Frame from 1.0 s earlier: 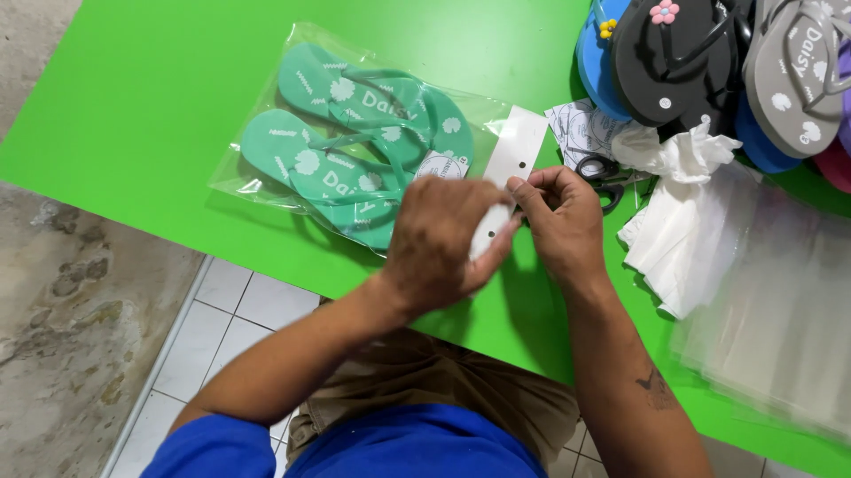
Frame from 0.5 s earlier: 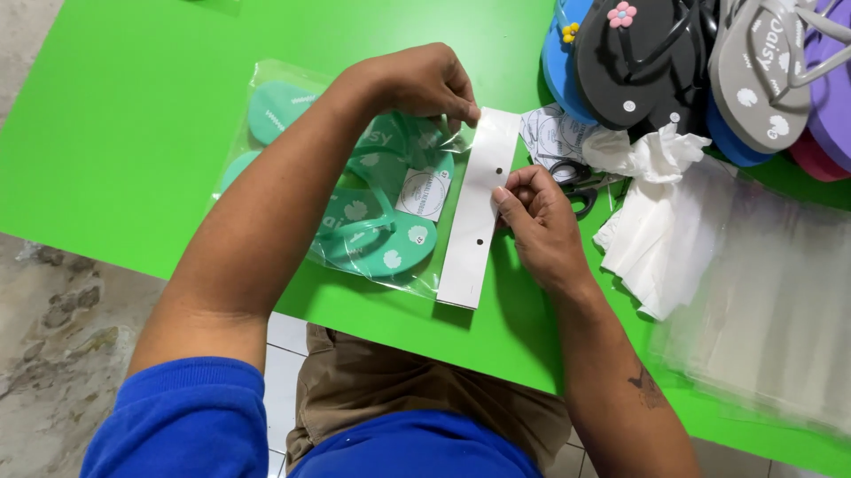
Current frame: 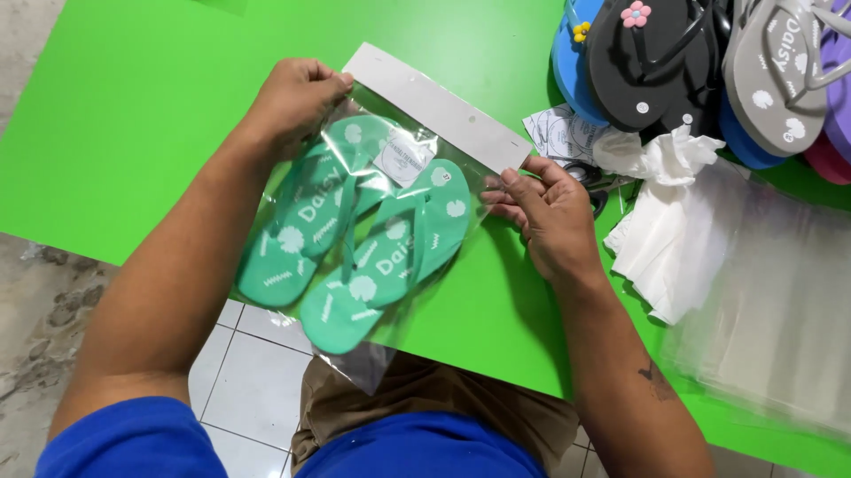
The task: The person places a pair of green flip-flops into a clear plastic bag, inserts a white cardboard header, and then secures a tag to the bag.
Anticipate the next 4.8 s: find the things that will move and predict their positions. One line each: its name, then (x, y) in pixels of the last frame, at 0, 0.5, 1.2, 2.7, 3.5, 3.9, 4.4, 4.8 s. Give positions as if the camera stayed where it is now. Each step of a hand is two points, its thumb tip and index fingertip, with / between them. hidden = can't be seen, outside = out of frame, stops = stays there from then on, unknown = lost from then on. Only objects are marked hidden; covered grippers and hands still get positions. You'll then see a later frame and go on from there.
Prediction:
green flip-flops in clear bag with white header: (374, 212) (412, 225) (413, 187) (430, 217) (430, 213) (412, 209) (398, 162) (390, 189)
left hand: (350, 79)/(346, 91) (343, 100)/(351, 107) (322, 76)/(326, 87) (515, 24)/(464, 66) (336, 22)/(322, 103) (336, 98)/(329, 114) (321, 60)/(329, 82) (333, 72)/(323, 73)
right hand: (506, 175)/(507, 164) (511, 117)/(508, 119) (414, 305)/(401, 344) (549, 317)/(547, 334) (543, 318)/(535, 317) (507, 310)/(504, 321) (496, 196)/(500, 185) (490, 182)/(491, 222)

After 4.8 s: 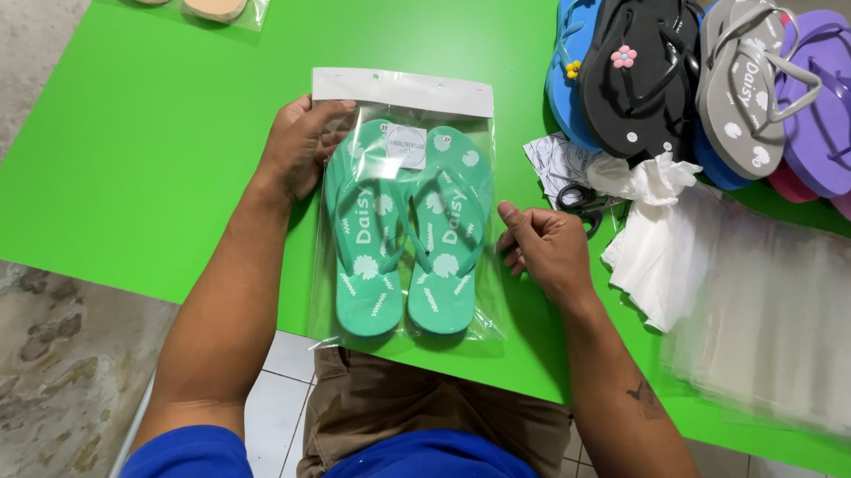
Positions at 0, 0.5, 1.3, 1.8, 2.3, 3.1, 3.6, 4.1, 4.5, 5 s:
green flip-flops in clear bag with white header: (404, 211) (402, 245) (411, 252) (419, 240) (406, 228) (385, 45) (381, 35) (377, 25) (374, 18) (373, 4)
left hand: (353, 102)/(342, 103) (386, 115)/(375, 147) (372, 143)/(363, 152) (313, 238)/(316, 240) (432, 338)/(386, 265) (411, 62)/(380, 26) unknown
right hand: (502, 204)/(502, 241) (494, 160)/(488, 177) (510, 159)/(507, 185) (526, 156)/(518, 176) (522, 159)/(517, 170) (521, 170)/(501, 182) (517, 169)/(494, 182) stops

